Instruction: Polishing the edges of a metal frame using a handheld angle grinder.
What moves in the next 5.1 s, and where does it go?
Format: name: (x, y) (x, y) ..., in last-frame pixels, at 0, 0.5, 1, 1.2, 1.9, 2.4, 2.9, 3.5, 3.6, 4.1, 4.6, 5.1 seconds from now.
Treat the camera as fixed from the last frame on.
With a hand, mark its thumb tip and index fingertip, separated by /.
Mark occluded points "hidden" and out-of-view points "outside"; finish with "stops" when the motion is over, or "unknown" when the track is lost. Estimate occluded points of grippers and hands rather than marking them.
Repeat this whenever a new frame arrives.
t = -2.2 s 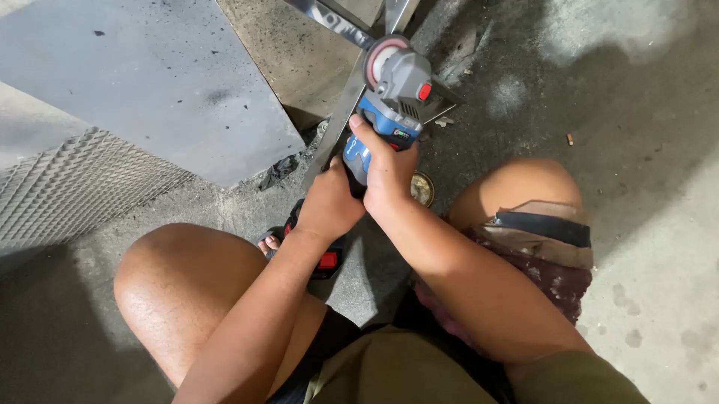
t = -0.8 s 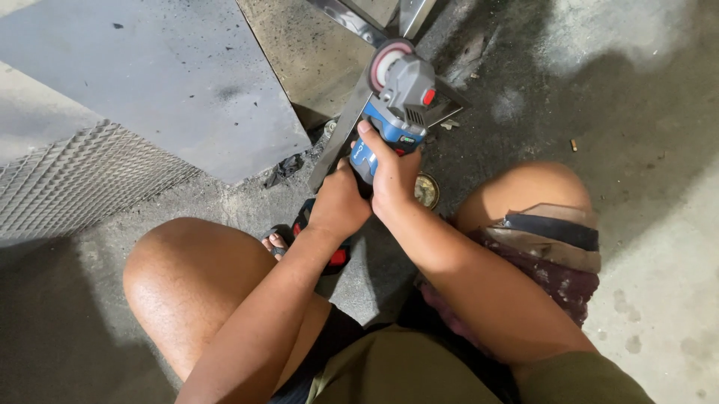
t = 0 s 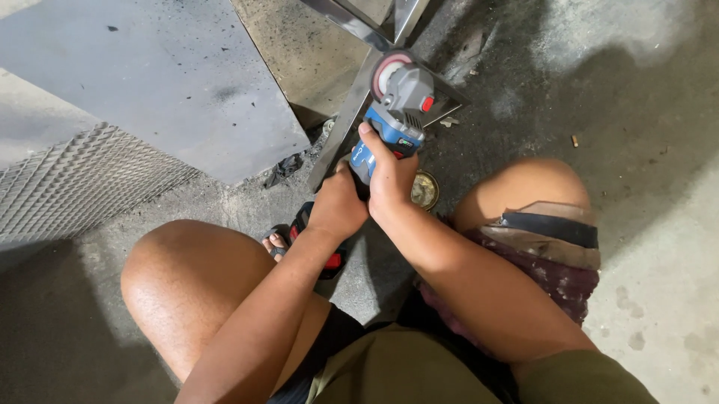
right hand: (364, 121)/(384, 123) (346, 124)/(371, 115) (340, 125)/(377, 114) (346, 127)/(379, 120) (343, 120)/(378, 112) (359, 120)/(398, 116) (344, 126)/(390, 112) (344, 116)/(392, 107) (343, 114)/(392, 104) (363, 117)/(401, 115) (369, 113)/(404, 118) (354, 110)/(398, 106)

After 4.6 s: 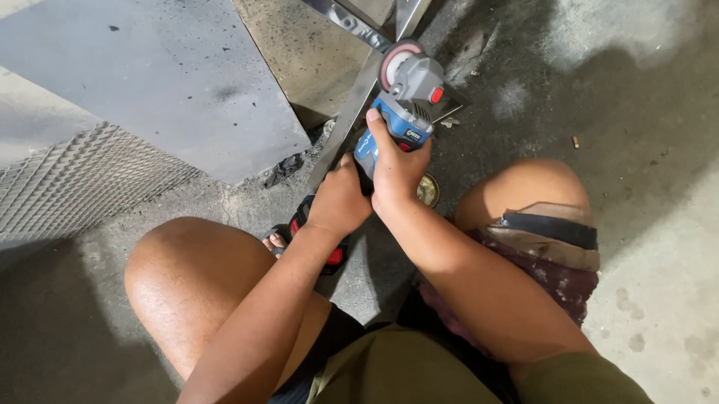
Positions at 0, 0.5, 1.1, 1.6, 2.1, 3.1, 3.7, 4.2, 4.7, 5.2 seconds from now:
blue and grey cordless angle grinder: (393, 126) (386, 119) (387, 121) (387, 124) (382, 127) (378, 124) (375, 125) (388, 130) (391, 126) (386, 121)
right hand: (370, 111)/(405, 116) (355, 107)/(400, 103) (354, 109)/(399, 106) (357, 114)/(398, 112) (350, 120)/(392, 118) (345, 118)/(389, 111) (340, 122)/(390, 111) (362, 119)/(399, 121) (368, 115)/(382, 120) (360, 116)/(380, 114)

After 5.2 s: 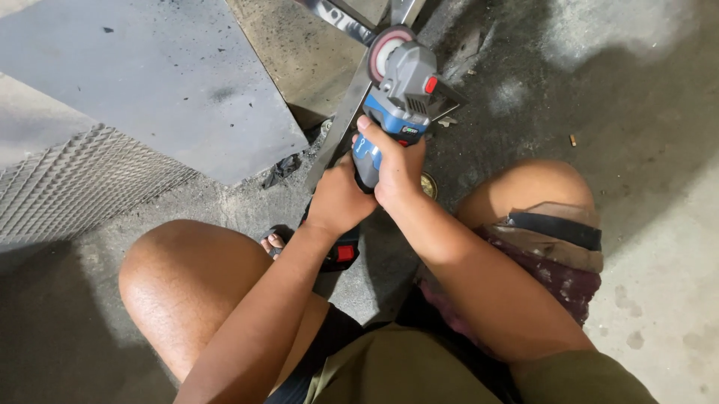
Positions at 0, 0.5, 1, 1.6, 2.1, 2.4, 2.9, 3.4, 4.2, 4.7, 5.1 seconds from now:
blue and grey cordless angle grinder: (386, 120) (390, 124) (376, 123) (375, 125) (371, 123) (377, 126) (377, 124) (384, 120) (378, 119) (375, 123) (379, 126)
left hand: (379, 191)/(357, 161) (379, 192)/(363, 165) (385, 192)/(362, 172) (385, 193)/(361, 176) (385, 192)/(360, 176) (388, 191)/(360, 176) (388, 188)/(359, 169) (380, 185)/(353, 159) (385, 185)/(352, 156) (391, 189)/(357, 165) (393, 193)/(359, 172)
right hand: (361, 115)/(381, 113) (370, 113)/(393, 112) (342, 122)/(384, 107) (341, 124)/(378, 114) (335, 125)/(377, 110) (342, 126)/(380, 117) (340, 122)/(380, 111) (357, 113)/(381, 111) (348, 116)/(380, 106) (341, 120)/(380, 110) (348, 120)/(381, 113)

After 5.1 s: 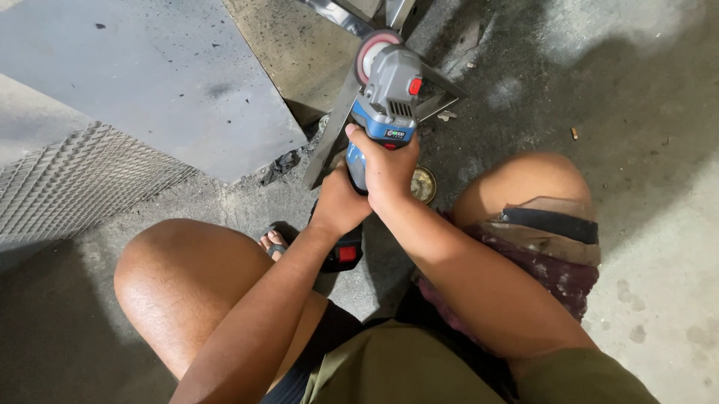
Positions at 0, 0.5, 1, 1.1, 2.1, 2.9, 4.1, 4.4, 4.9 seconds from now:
right hand: (343, 119)/(377, 111) (362, 120)/(390, 114) (354, 114)/(383, 109) (351, 116)/(384, 109) (342, 122)/(381, 111) (358, 115)/(400, 111) (338, 116)/(389, 106) (353, 110)/(398, 113) (346, 113)/(393, 108)

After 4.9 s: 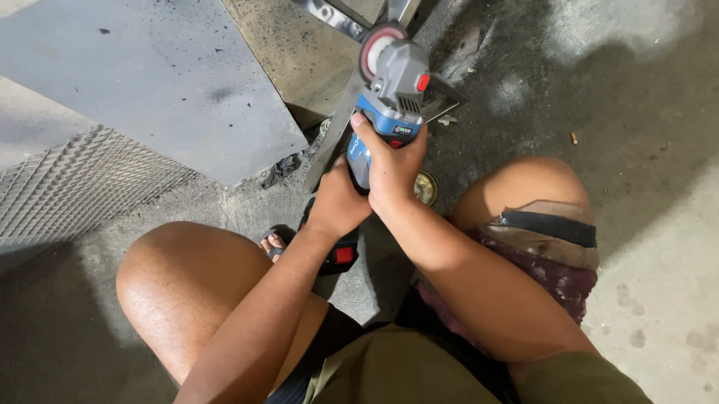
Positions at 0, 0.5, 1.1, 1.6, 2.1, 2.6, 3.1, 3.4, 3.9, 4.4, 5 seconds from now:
blue and grey cordless angle grinder: (381, 119) (371, 115) (375, 115) (383, 120) (366, 116) (375, 117) (383, 116) (375, 119) (367, 115) (378, 127) (384, 123)
left hand: (386, 187)/(355, 163) (386, 186)/(358, 161) (387, 187)/(359, 163) (388, 190)/(360, 166) (389, 192)/(361, 168) (389, 193)/(361, 170) (387, 187)/(360, 164) (384, 190)/(358, 170) (384, 193)/(360, 171) (391, 195)/(368, 177) (412, 197)/(388, 177)
right hand: (348, 113)/(395, 109) (335, 116)/(389, 99) (337, 114)/(389, 104) (350, 113)/(395, 111) (328, 121)/(382, 100) (337, 113)/(386, 105) (350, 108)/(396, 111) (339, 113)/(389, 112) (331, 117)/(385, 110) (341, 129)/(383, 117) (348, 133)/(392, 106)

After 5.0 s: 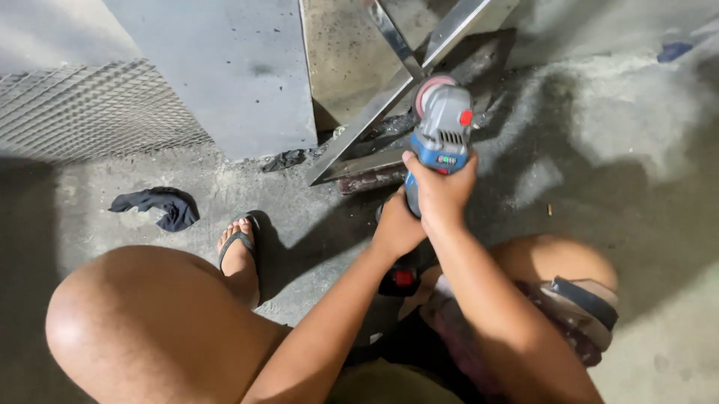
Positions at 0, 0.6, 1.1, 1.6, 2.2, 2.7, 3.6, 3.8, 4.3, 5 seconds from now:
blue and grey cordless angle grinder: (434, 155) (434, 156) (429, 150) (428, 149) (425, 149) (431, 153) (416, 155) (419, 158) (417, 159) (420, 152)
left hand: (440, 224)/(417, 201) (446, 218)/(421, 196) (445, 215)/(418, 194) (440, 211)/(409, 192) (436, 213)/(405, 192) (427, 213)/(396, 191) (406, 205)/(373, 178) (399, 211)/(373, 183) (393, 212)/(370, 187) (397, 204)/(376, 177)
right hand: (403, 154)/(445, 143) (409, 157)/(448, 146) (405, 152)/(444, 137) (405, 150)/(444, 135) (402, 149)/(443, 137) (409, 147)/(445, 141) (403, 146)/(431, 144) (409, 146)/(434, 146) (411, 145)/(432, 148) (404, 143)/(422, 135)

